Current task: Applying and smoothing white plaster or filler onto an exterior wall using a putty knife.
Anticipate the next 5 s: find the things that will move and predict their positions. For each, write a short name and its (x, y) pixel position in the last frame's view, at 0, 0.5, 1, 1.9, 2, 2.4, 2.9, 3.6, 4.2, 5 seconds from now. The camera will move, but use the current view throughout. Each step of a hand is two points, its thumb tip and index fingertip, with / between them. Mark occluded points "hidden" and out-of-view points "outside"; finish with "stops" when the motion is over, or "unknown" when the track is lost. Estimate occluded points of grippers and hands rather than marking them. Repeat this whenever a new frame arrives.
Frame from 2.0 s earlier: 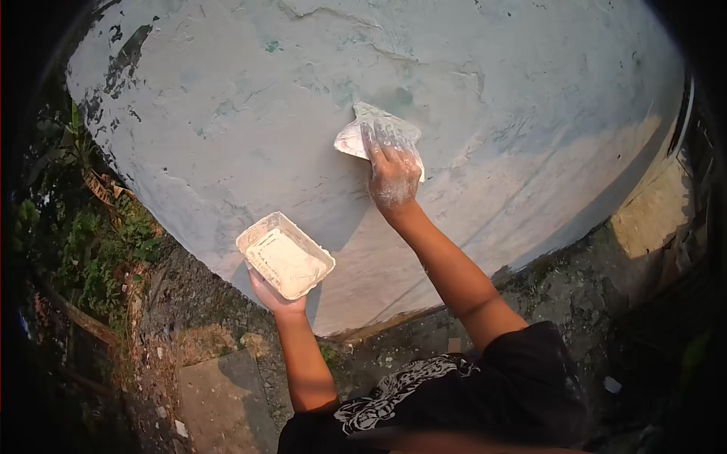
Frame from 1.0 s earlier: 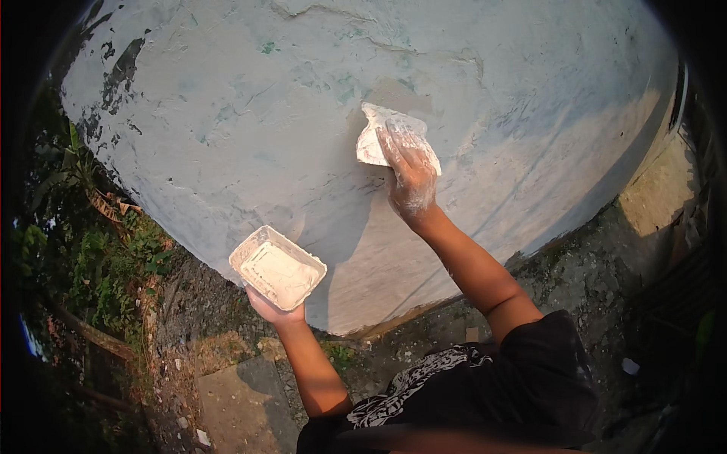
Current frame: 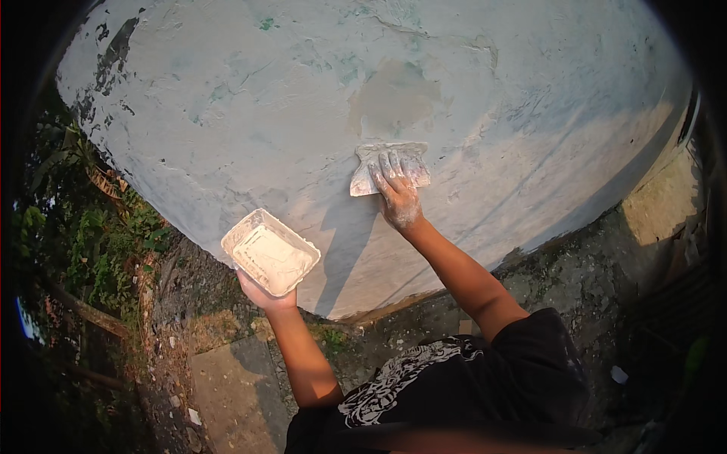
clear plastic tub of white plaster: (270, 252) (283, 247) (286, 236) (263, 256) (264, 258) (262, 261) (261, 278) (270, 293) (282, 277) (291, 259)
plaster-coated flat putty scraper: (390, 167) (440, 77) (386, 177) (436, 76) (428, 56) (356, 197) (357, 214) (363, 206) (392, 185) (354, 192)
left hand: (238, 259)/(249, 232) (248, 253)/(262, 227) (250, 244)/(263, 217) (233, 268)/(241, 240) (233, 269)/(242, 242) (230, 271)/(240, 243) (233, 286)/(244, 261) (241, 305)/(248, 280) (249, 286)/(260, 259) (255, 266)/(270, 238)
right hand: (387, 189)/(373, 165) (435, 114)/(434, 69) (388, 198)/(365, 177) (430, 107)/(426, 66) (425, 86)/(416, 47) (357, 217)/(333, 198) (354, 241)/(338, 223) (359, 228)/(336, 210) (390, 208)/(370, 187) (367, 208)/(360, 188)

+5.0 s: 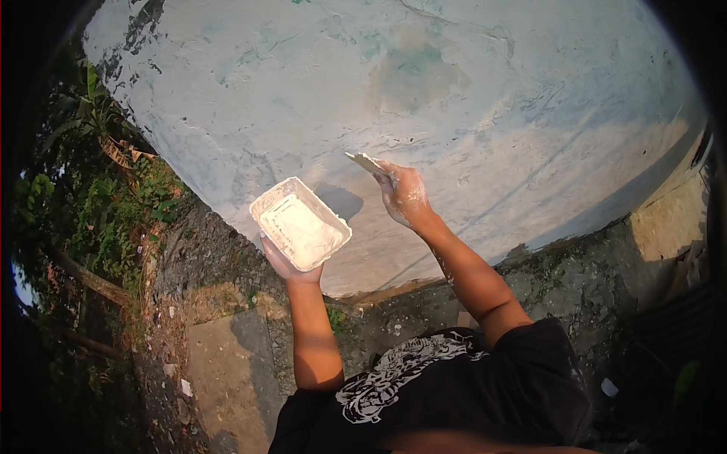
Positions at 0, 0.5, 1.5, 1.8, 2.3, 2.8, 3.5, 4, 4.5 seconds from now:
clear plastic tub of white plaster: (300, 224) (312, 228) (318, 239) (295, 236) (316, 235) (305, 243) (301, 240) (297, 228) (297, 223)
plaster-coated flat putty scraper: (368, 165) (371, 166) (381, 193) (380, 190) (311, 184) (339, 170) (353, 215) (372, 235) (372, 203)
left hand: (264, 227)/(281, 201) (268, 224)/(289, 198) (269, 230)/(295, 210) (248, 235)/(269, 209) (269, 220)/(295, 195) (273, 230)/(298, 203) (272, 225)/(293, 200) (261, 235)/(275, 208) (260, 235)/(271, 205)
right hand: (379, 181)/(374, 161) (379, 152)/(371, 153) (381, 176)/(379, 177) (390, 191)/(388, 175) (347, 185)/(325, 172) (349, 158)/(346, 145) (358, 211)/(353, 192) (377, 225)/(369, 205) (380, 199)/(382, 187)

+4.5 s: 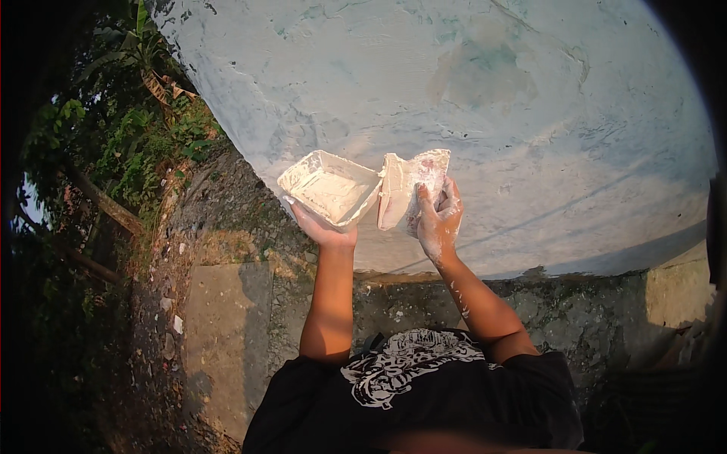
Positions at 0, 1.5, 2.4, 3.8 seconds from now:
clear plastic tub of white plaster: (329, 191) (325, 211) (340, 218) (345, 216)
plaster-coated flat putty scraper: (410, 190) (350, 176) (339, 200) (457, 141)
left hand: (289, 195)/(307, 167) (286, 212)/(305, 180) (311, 206)/(318, 184) (308, 209)/(327, 188)
right hand: (420, 187)/(424, 176) (357, 188)/(364, 174) (339, 217)/(347, 185) (475, 140)/(481, 123)

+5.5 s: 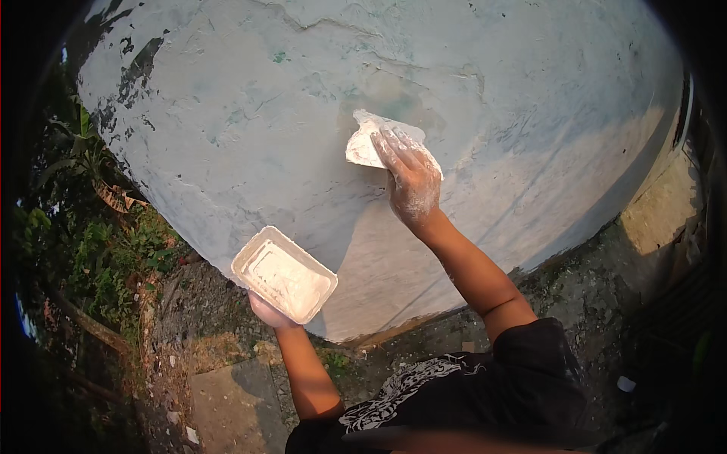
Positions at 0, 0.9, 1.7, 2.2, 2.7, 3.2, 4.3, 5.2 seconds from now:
clear plastic tub of white plaster: (284, 275) (282, 274) (279, 277) (275, 279) (281, 278) (276, 283) (277, 286) (252, 277)
plaster-coated flat putty scraper: (389, 143) (400, 118) (363, 194) (355, 193) (362, 131) (438, 94) (365, 181) (270, 115)
left hand: (246, 283)/(258, 256) (244, 280)/(256, 253) (243, 286)/(255, 259) (238, 291)/(249, 263) (243, 288)/(254, 261) (239, 293)/(248, 267) (241, 295)/(252, 271) (216, 286)/(225, 261)
right hand: (393, 167)/(376, 142) (399, 147)/(388, 116) (375, 209)/(355, 183) (361, 209)/(334, 193) (366, 159)/(351, 130) (430, 119)/(430, 86) (375, 195)/(354, 173) (283, 130)/(253, 112)

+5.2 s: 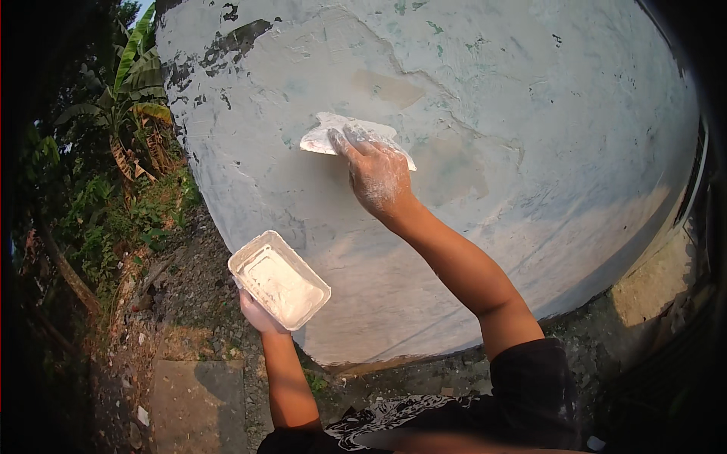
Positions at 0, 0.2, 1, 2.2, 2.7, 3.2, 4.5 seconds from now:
clear plastic tub of white plaster: (279, 280) (272, 278) (253, 278) (253, 272) (241, 299) stops
plaster-coated flat putty scraper: (354, 137) (437, 92) (340, 168) (332, 190) (333, 180) (300, 190) (312, 209)
left hand: (241, 279)/(256, 258) (237, 277)/(251, 256) (218, 277)/(233, 259) (217, 272)/(233, 252) (208, 300)/(221, 280) (212, 302)/(225, 284) (213, 296)/(225, 278)
right hand: (360, 154)/(341, 129) (431, 112)/(427, 92) (348, 178)/(330, 158) (338, 191)/(320, 172) (343, 183)/(330, 165) (305, 206)/(285, 188) (323, 222)/(298, 200)

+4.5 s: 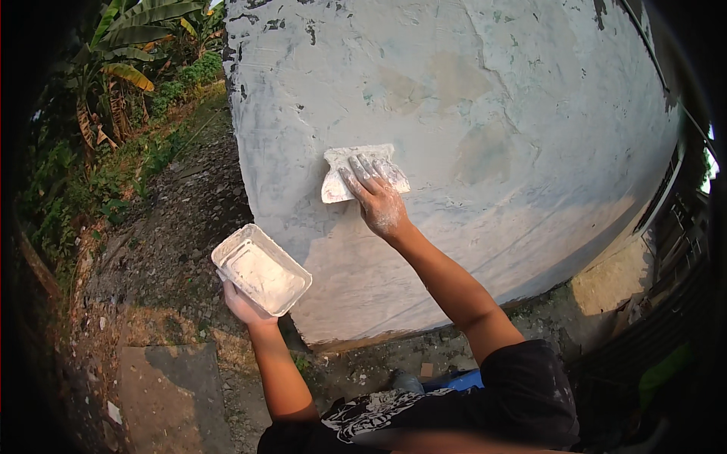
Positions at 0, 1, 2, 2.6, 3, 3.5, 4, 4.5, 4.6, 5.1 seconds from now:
clear plastic tub of white plaster: (261, 270) (273, 266) (279, 278) (276, 281) (273, 286) (289, 285) (285, 292) (283, 286) (277, 286) (273, 290)
plaster-coated flat putty scraper: (362, 173) (396, 147) (339, 264) (335, 286) (358, 264) (344, 290) (353, 263) (341, 285) (341, 284) (351, 276)
left hand: (225, 271)/(241, 248) (235, 267)/(250, 244) (239, 284)/(252, 260) (235, 285)/(247, 261) (230, 289)/(245, 263) (243, 291)/(258, 262) (241, 297)/(254, 267) (237, 291)/(253, 261) (234, 290)/(250, 261) (225, 294)/(241, 266)
right hand: (370, 188)/(350, 162) (401, 157)/(397, 147) (340, 279)/(338, 265) (342, 301)/(334, 287) (366, 272)/(360, 272) (351, 301)/(345, 287) (361, 277)/(359, 261) (347, 301)/(338, 287) (348, 303)/(338, 288) (359, 276)/(356, 262)

